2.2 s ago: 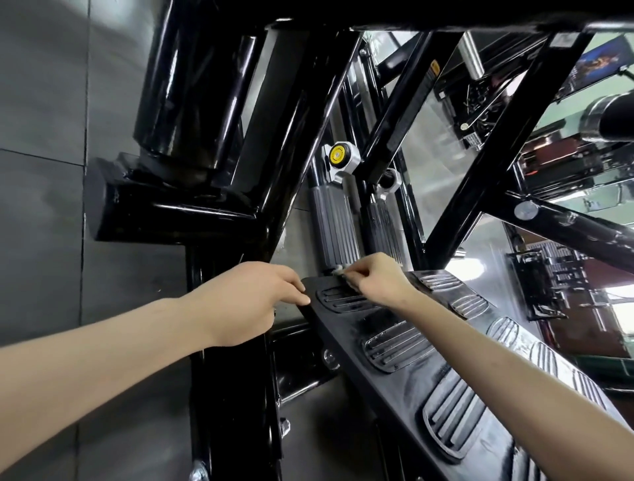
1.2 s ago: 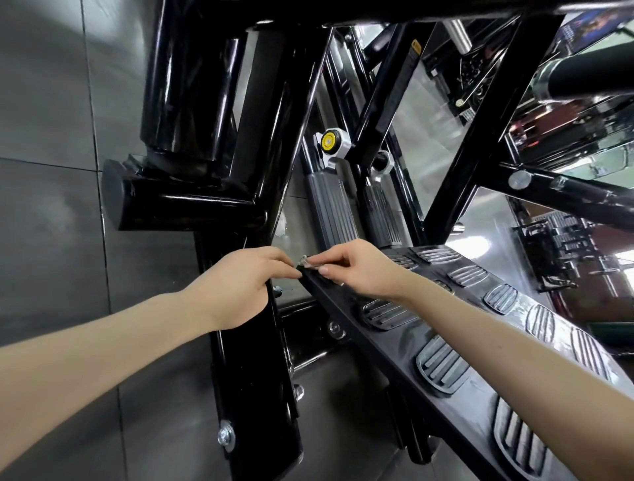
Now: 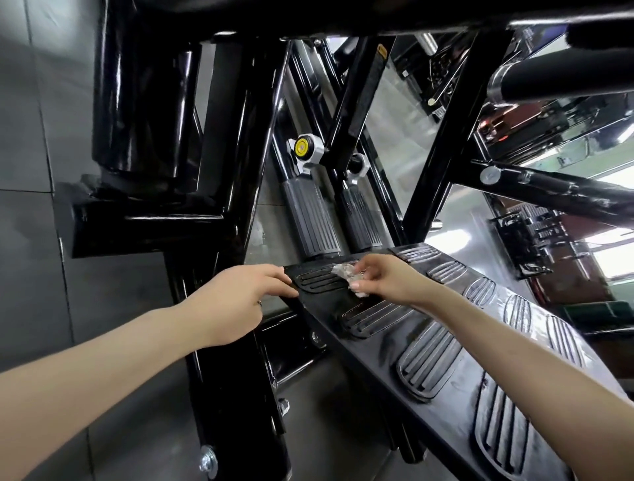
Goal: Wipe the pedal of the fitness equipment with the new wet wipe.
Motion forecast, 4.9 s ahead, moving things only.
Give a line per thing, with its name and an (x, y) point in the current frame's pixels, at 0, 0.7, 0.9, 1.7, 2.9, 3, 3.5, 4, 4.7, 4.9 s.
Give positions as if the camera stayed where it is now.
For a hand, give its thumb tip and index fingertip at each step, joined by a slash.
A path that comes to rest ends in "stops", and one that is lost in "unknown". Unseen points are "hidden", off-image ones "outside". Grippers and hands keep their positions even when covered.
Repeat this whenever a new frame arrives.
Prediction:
crumpled wet wipe: (351, 276) (322, 266) (310, 272) (363, 258) (393, 258) (398, 264) (367, 280) (307, 289) outside (479, 407)
left hand: (244, 294)/(301, 285) (254, 290)/(300, 292) (250, 288)/(299, 294) (280, 279)/(320, 289) (296, 280)/(334, 287) (295, 280)/(334, 287) (273, 287)/(314, 291) (244, 285)/(292, 276) (316, 373)/(379, 367) (410, 404)/(453, 363)
right hand: (350, 287)/(352, 277) (327, 267)/(327, 272) (317, 270)/(316, 274) (368, 257)/(361, 256) (400, 262)/(395, 266) (399, 268)/(399, 274) (375, 284)/(365, 282) (322, 292)/(309, 287) outside (499, 420)/(484, 405)

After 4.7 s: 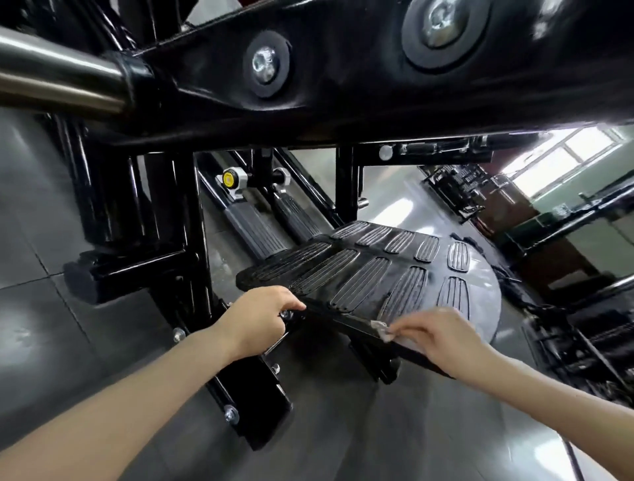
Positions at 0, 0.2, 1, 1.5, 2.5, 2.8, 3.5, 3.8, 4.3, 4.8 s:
crumpled wet wipe: (382, 330) (353, 295) (211, 310) hidden (588, 63) (508, 73) (430, 117) (435, 119) (415, 117) (379, 135)
left hand: (270, 315)/(309, 302) (313, 304)/(327, 277) (219, 330)/(190, 298) unknown
right hand: (400, 331)/(384, 332) (363, 298)/(354, 293) (209, 346)/(193, 328) unknown

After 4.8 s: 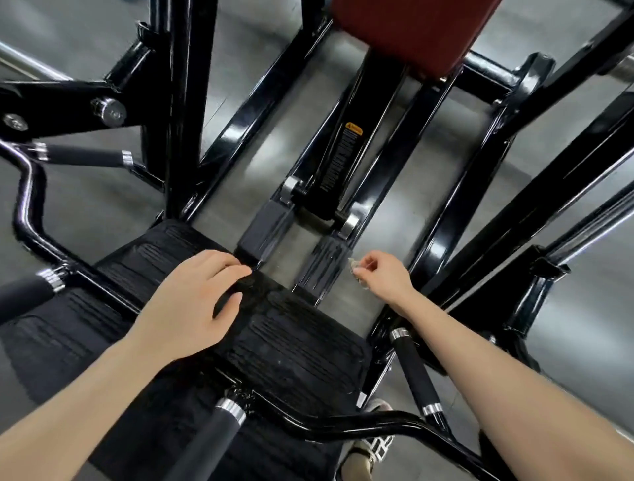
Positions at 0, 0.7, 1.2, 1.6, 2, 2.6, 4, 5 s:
crumpled wet wipe: (355, 265) (338, 264) (345, 247) (339, 242) (318, 275) (317, 258) (321, 244) (341, 251)
left hand: (240, 290)/(245, 271) (293, 252)/(290, 242) (303, 248)/(299, 239) (283, 289)/(261, 258) (279, 295)/(253, 266) (278, 296)/(251, 268) stops
right hand: (352, 268)/(356, 270) (338, 268)/(341, 268) (347, 250)/(346, 249) (343, 243)/(342, 243) (322, 279)/(321, 279) (318, 258)/(318, 259) (327, 250)/(322, 245) (341, 248)/(341, 247)

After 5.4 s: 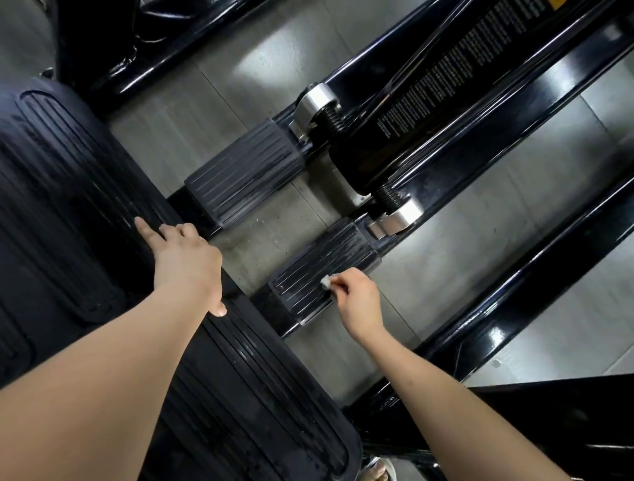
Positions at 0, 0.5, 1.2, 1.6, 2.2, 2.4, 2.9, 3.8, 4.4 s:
crumpled wet wipe: (327, 283) (332, 247) (282, 308) (274, 264) (282, 305) (286, 286) (304, 240) (280, 161) (253, 168)
left hand: (225, 309)/(194, 246) (227, 307)/(194, 240) (226, 308)/(196, 236) (225, 308)/(198, 241) (225, 308)/(196, 240) (226, 309)/(197, 239) (225, 295)/(197, 252) (165, 254)/(88, 175) (165, 251)/(87, 171)
right hand: (337, 281)/(332, 282) (341, 249)/(331, 248) (286, 318)/(280, 319) (282, 258)/(284, 262) (289, 301)/(277, 299) (297, 287)/(280, 272) (312, 255)/(299, 232) (290, 166)/(289, 149) (262, 184)/(249, 170)

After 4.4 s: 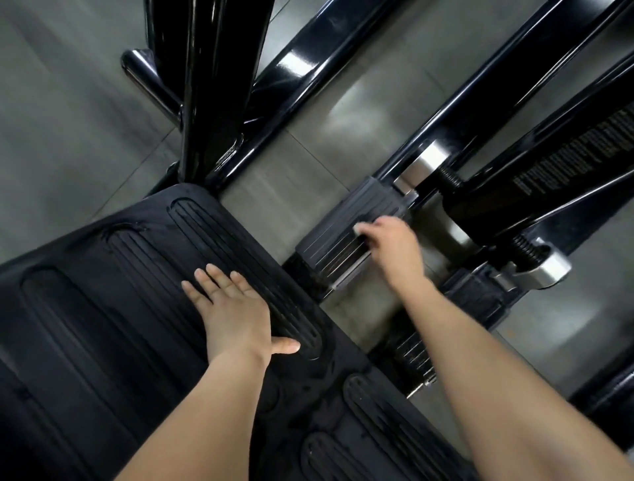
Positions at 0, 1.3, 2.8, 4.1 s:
crumpled wet wipe: (359, 229) (391, 214) (571, 322) hidden
left hand: (302, 334)/(227, 266) (302, 335)/(226, 266) (510, 377)/(449, 329) unknown
right hand: (370, 244)/(355, 231) (406, 222)/(391, 208) (572, 346)/(572, 317) unknown

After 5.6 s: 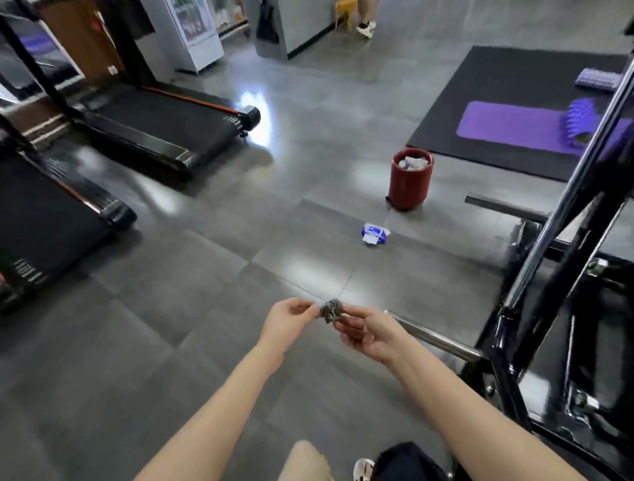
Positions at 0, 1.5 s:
crumpled wet wipe: (332, 310) (404, 119)
left hand: (319, 310)/(319, 312) (370, 94)/(370, 95)
right hand: (340, 312)/(336, 311) (406, 124)/(406, 117)

